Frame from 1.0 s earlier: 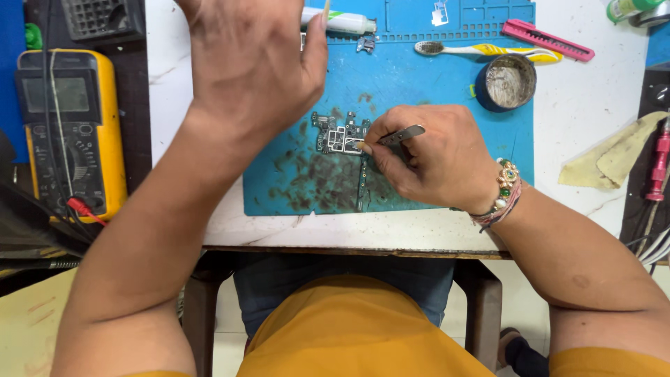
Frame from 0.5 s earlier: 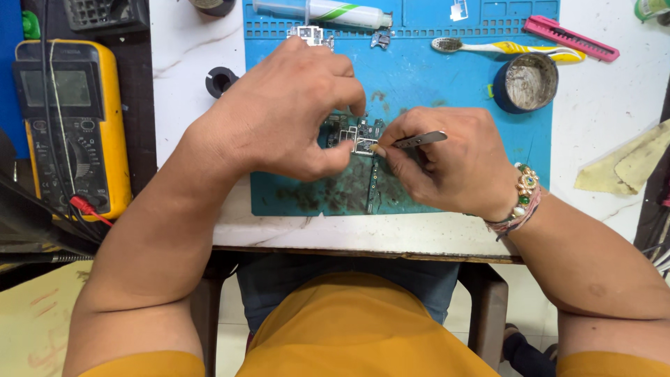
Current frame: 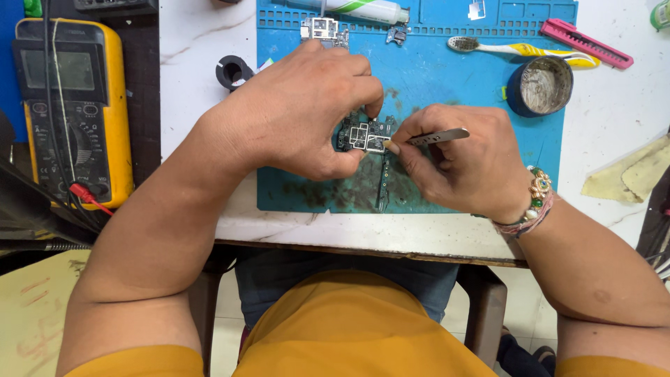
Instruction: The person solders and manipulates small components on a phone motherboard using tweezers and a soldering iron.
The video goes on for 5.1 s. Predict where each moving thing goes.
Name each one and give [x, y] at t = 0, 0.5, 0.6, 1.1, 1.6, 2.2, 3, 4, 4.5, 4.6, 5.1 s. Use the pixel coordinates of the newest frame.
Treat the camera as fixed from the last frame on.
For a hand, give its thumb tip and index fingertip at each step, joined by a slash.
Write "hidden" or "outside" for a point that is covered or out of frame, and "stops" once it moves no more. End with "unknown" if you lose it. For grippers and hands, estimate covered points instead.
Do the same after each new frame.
metal tweezers: [429, 138] [428, 138] [429, 138] [431, 134] [432, 133] [433, 135] [433, 135] [445, 125] [476, 90] [478, 89] [487, 82]
left hand: [351, 155]/[363, 115] [349, 153]/[367, 110] [349, 154]/[367, 111] [349, 154]/[364, 114] [351, 155]/[363, 114] [350, 154]/[362, 114] [350, 154]/[363, 113] [351, 153]/[365, 114] [392, 131]/[383, 119] [390, 125]/[381, 118] [376, 86]/[375, 88]
right hand: [398, 150]/[403, 143] [394, 150]/[401, 143] [395, 151]/[400, 145] [396, 146]/[403, 140] [395, 146]/[402, 140] [395, 147]/[402, 139] [397, 144]/[407, 137] [401, 136]/[412, 131] [427, 105]/[437, 103] [430, 103]/[438, 99] [431, 88]/[448, 83]

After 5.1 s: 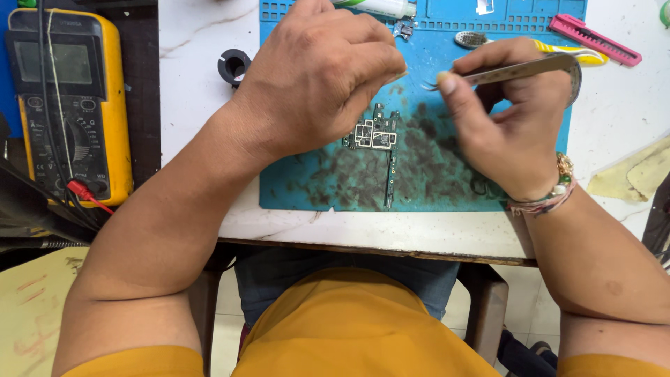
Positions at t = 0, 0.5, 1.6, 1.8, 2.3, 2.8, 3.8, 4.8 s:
metal tweezers: [500, 74] [499, 74] [498, 87] [498, 87] [497, 88] [486, 99] [444, 135] [444, 134]
left hand: [386, 78]/[385, 80] [388, 71]/[376, 71] [403, 102]/[387, 93] [401, 102]/[384, 94] [403, 104]/[382, 98] [362, 140]/[366, 103] [352, 146]/[362, 116] [355, 149]/[364, 117]
right hand: [442, 81]/[459, 76] [444, 82]/[462, 71] [444, 95]/[458, 84] [444, 97]/[457, 85] [444, 98]/[457, 89] [432, 109]/[444, 100] [403, 145]/[411, 137] [403, 145]/[410, 136]

